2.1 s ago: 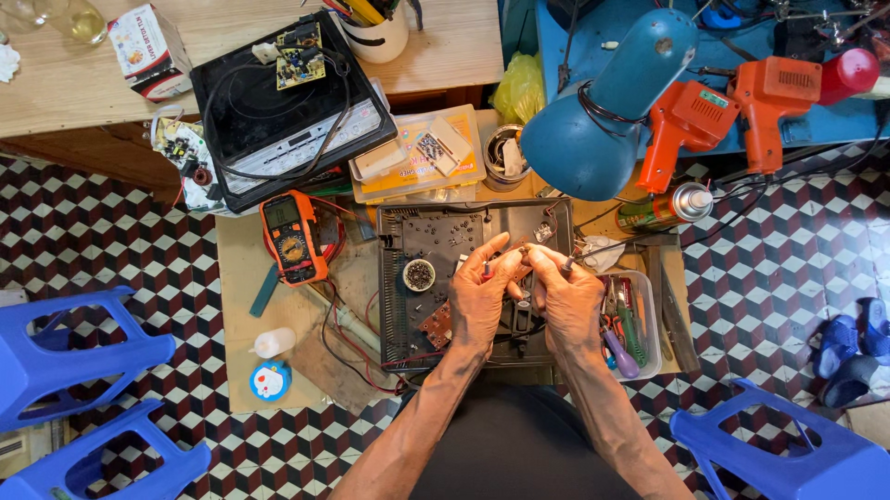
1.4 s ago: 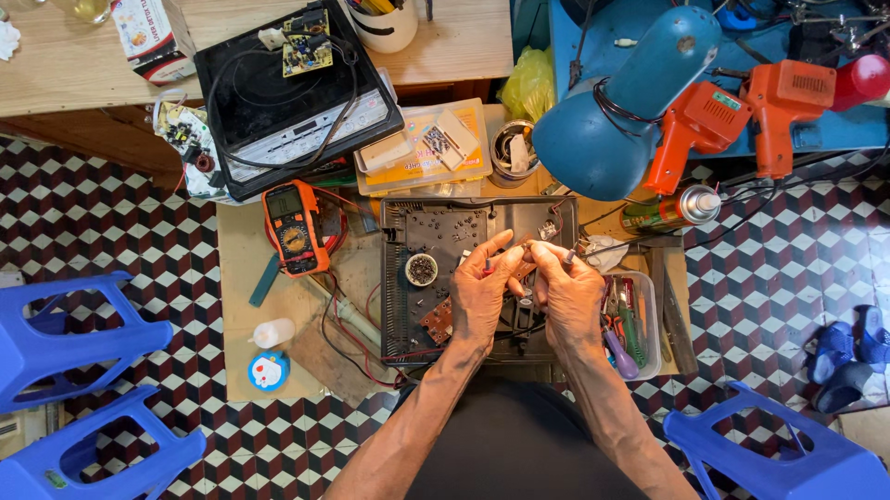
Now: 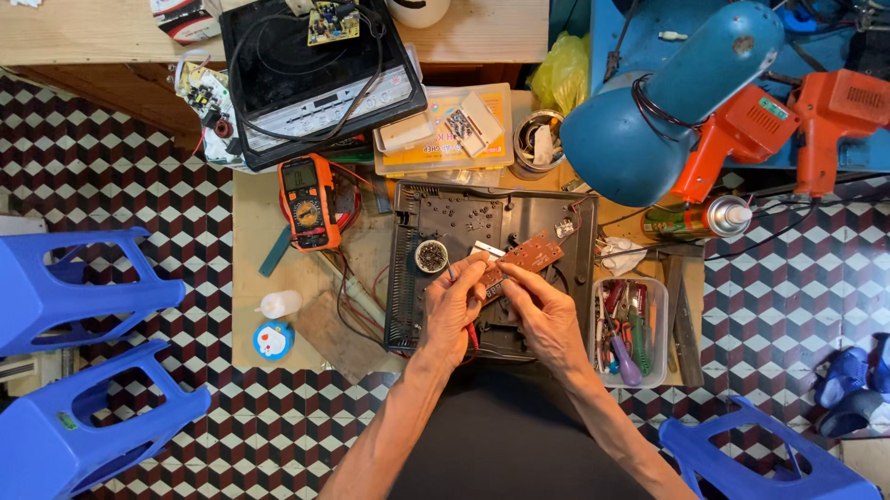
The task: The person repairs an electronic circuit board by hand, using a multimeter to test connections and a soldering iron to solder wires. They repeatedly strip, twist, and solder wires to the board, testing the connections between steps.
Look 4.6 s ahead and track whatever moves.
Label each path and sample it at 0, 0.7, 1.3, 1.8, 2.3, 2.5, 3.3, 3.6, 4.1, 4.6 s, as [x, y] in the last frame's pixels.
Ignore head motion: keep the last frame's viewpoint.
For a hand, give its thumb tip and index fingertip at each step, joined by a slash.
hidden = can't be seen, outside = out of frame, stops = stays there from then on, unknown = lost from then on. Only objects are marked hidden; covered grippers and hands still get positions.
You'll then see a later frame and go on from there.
red multimeter probe: [469, 325] [462, 307] [452, 302] hidden hidden hidden [274, 369] [284, 361] [296, 355] [306, 351]
tiny black electronic component: [495, 261] [493, 264] [489, 268] [443, 284] [360, 311] [326, 325] [300, 346] [307, 343] [318, 337] [323, 337]
left hand: [479, 267]/[485, 263] [483, 270]/[488, 264] [444, 262]/[466, 263] [429, 308]/[433, 293] [344, 327]/[355, 312] [310, 339]/[316, 325] [290, 355]/[287, 347] [297, 348]/[291, 342] [311, 343]/[307, 338] [317, 341]/[312, 335]
right hand: [508, 287]/[503, 267] [501, 288]/[495, 269] [504, 287]/[497, 271] [463, 293]/[455, 280] [373, 326]/[368, 307] [341, 340]/[342, 322] [310, 356]/[313, 339] [321, 352]/[317, 340] [329, 342]/[327, 333] [330, 345]/[336, 334]

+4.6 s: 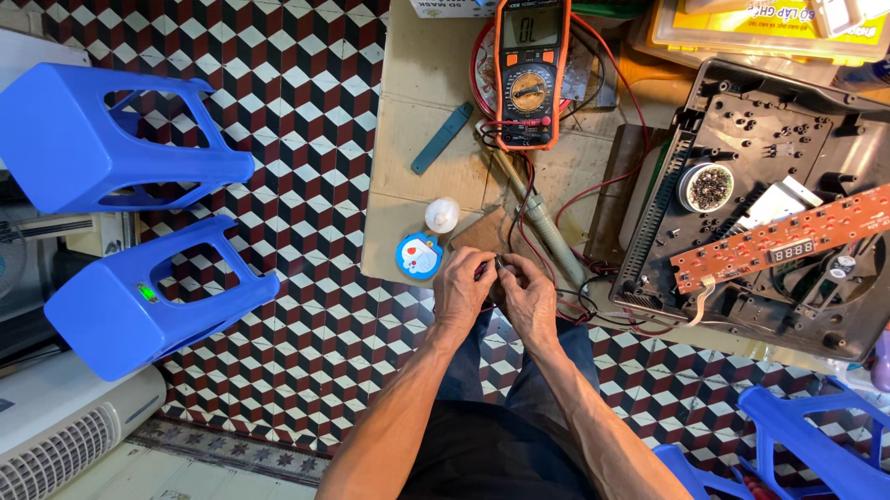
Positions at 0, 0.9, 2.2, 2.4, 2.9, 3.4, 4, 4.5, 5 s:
red multimeter probe: [478, 274] [480, 276] hidden hidden hidden hidden [509, 195] [510, 226] [510, 226]
black multimeter probe: hidden hidden hidden hidden hidden hidden [674, 318] [808, 353] outside
tiny black electronic component: [498, 260] [499, 261] hidden hidden hidden hidden hidden hidden outside
left hand: [493, 264]/[489, 256] [495, 267]/[491, 258] [499, 268]/[495, 261] [501, 264]/[496, 258] [502, 266]/[498, 259] [504, 268]/[499, 262] [523, 182]/[521, 172] [740, 256]/[756, 231] outside
right hand: [504, 270]/[506, 258] [507, 269]/[504, 260] [514, 272]/[512, 262] [514, 268]/[513, 257] [514, 271]/[511, 263] [515, 274]/[512, 263] [695, 283]/[690, 255] [866, 337]/[861, 293] outside

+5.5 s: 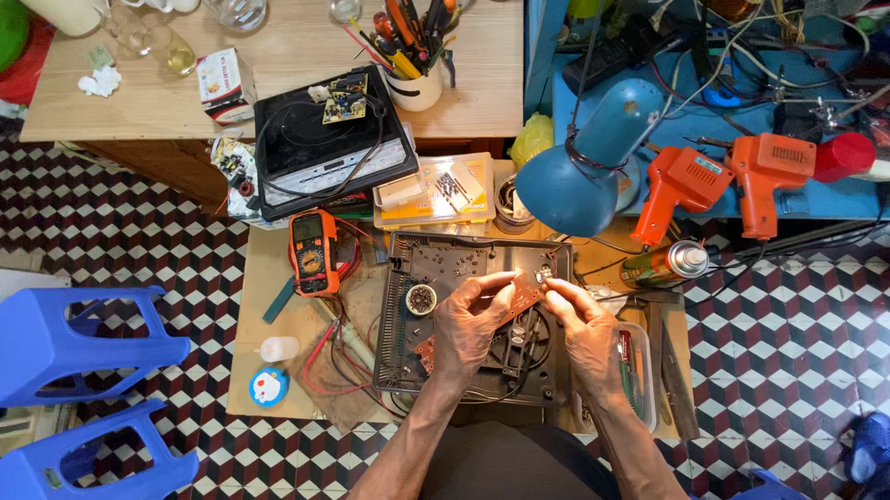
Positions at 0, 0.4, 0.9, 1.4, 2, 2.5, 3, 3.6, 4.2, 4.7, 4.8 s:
tiny black electronic component: [493, 287] [519, 271] [528, 270] [535, 272] hidden hidden hidden hidden hidden hidden hidden
left hand: [508, 292]/[509, 275] [513, 280]/[510, 268] [521, 278]/[519, 259] [525, 282]/[518, 249] [487, 257]/[486, 228] [517, 277]/[516, 267] [525, 270]/[524, 265] [437, 289]/[437, 290] [397, 322]/[405, 315] [245, 415]/[253, 407] [247, 401]/[254, 391]
right hand: [554, 300]/[549, 284] [528, 280]/[525, 270] [539, 280]/[540, 271] [537, 289]/[545, 271] [555, 274]/[554, 269] [561, 299]/[562, 295] [568, 323]/[568, 320] [518, 268]/[523, 265] [523, 323]/[536, 325] [536, 329]/[544, 335] [535, 325]/[541, 329]

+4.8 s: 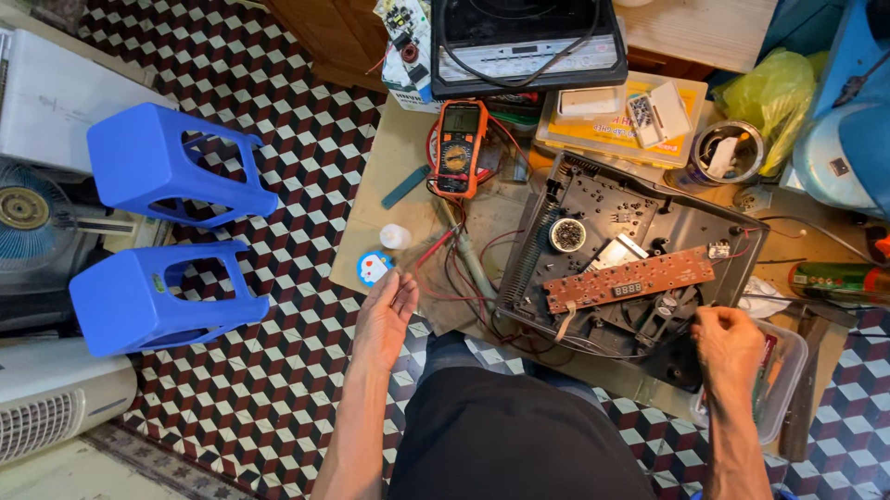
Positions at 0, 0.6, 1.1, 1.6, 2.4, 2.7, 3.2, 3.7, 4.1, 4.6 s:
red multimeter probe: [435, 246] [451, 235] [478, 251] [556, 239] [556, 212] [540, 236] [535, 249] [536, 263] [515, 328] hidden
black multimeter probe: hidden hidden [491, 271] [568, 269] [571, 240] [588, 236] hidden hidden hidden hidden
tiny black electronic component: hidden hidden hidden [561, 182] [573, 189] [568, 198] [561, 214] [564, 224] [530, 233] [488, 244]
left hand: [390, 279]/[395, 271] [376, 247]/[389, 234] [425, 212]/[438, 200] [540, 195]/[551, 180] [559, 192]/[567, 178] [550, 199]/[564, 190] [548, 212]/[559, 204] [543, 224]/[555, 213] [530, 298]/[537, 316] [474, 248]/[481, 242]
right hand: [704, 306]/[703, 312] [444, 241]/[463, 254] [473, 264]/[485, 251] [551, 256]/[557, 238] [542, 232]/[569, 209] [582, 232]/[584, 211] [560, 234]/[562, 214] [569, 240]/[569, 223] [567, 253]/[568, 238] [497, 261]/[497, 249]

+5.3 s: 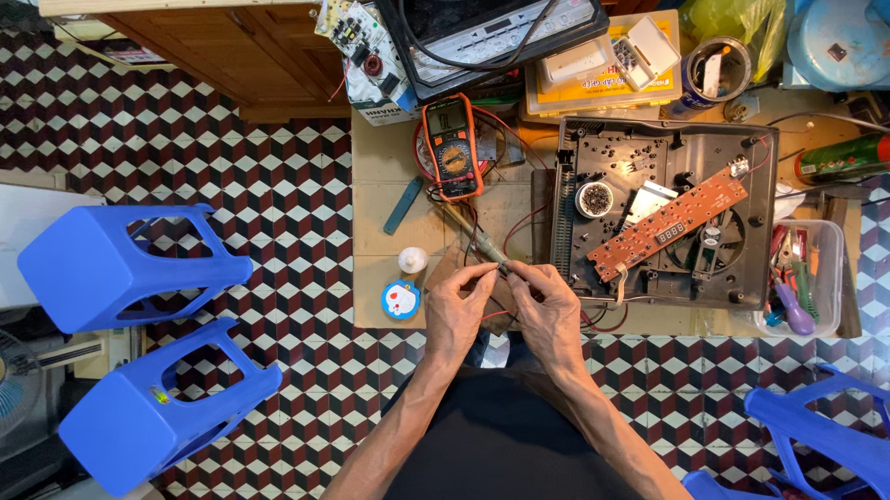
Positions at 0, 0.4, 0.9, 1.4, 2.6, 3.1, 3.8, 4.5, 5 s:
red multimeter probe: hidden hidden [450, 297] [449, 299] hidden hidden [499, 245] [513, 217] [507, 225]
tiny black electronic component: [502, 267] [493, 272] [476, 277] [465, 284] hidden hidden hidden hidden hidden
left hand: [491, 274]/[493, 265] [484, 280]/[485, 269] [468, 283]/[465, 275] [459, 288]/[456, 281] [460, 289]/[457, 283] [461, 285]/[458, 278] [518, 232]/[520, 232] [532, 205]/[531, 209] [525, 213]/[526, 219]
right hand: [511, 280]/[504, 266] [502, 284]/[498, 268] [492, 292]/[484, 281] [475, 293]/[472, 288] [475, 292]/[471, 284] [475, 287]/[471, 281] [698, 170]/[691, 162] [687, 164]/[681, 162] [635, 164]/[638, 164]

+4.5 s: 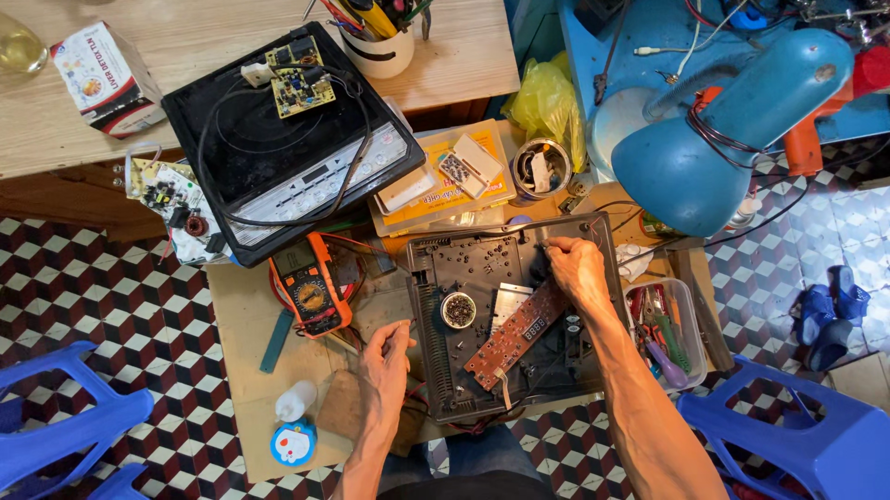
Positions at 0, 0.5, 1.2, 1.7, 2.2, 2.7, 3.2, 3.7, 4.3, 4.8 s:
red multimeter probe: [388, 344] [381, 358] [389, 358] [507, 326] [534, 311] [534, 297] [534, 299] [497, 359] stops
black multimeter probe: hidden hidden hidden [574, 345] [591, 336] [586, 353] [587, 358] [576, 369] hidden hidden
left hand: [403, 329]/[408, 327] [396, 343]/[403, 341] [402, 341]/[413, 335] [550, 323]/[547, 297] [572, 305]/[565, 284] [577, 286]/[576, 279] [575, 291]/[574, 277] [518, 297]/[531, 300] [518, 305]/[527, 312] [516, 307]/[515, 323]
right hand: [552, 247]/[550, 240] [498, 263]/[505, 256] [488, 257]/[495, 254] [564, 306]/[555, 300] [583, 294]/[570, 293] [598, 293]/[579, 278] [607, 297]/[581, 284] [593, 320]/[585, 284] [545, 326]/[540, 301] [542, 323]/[537, 306]

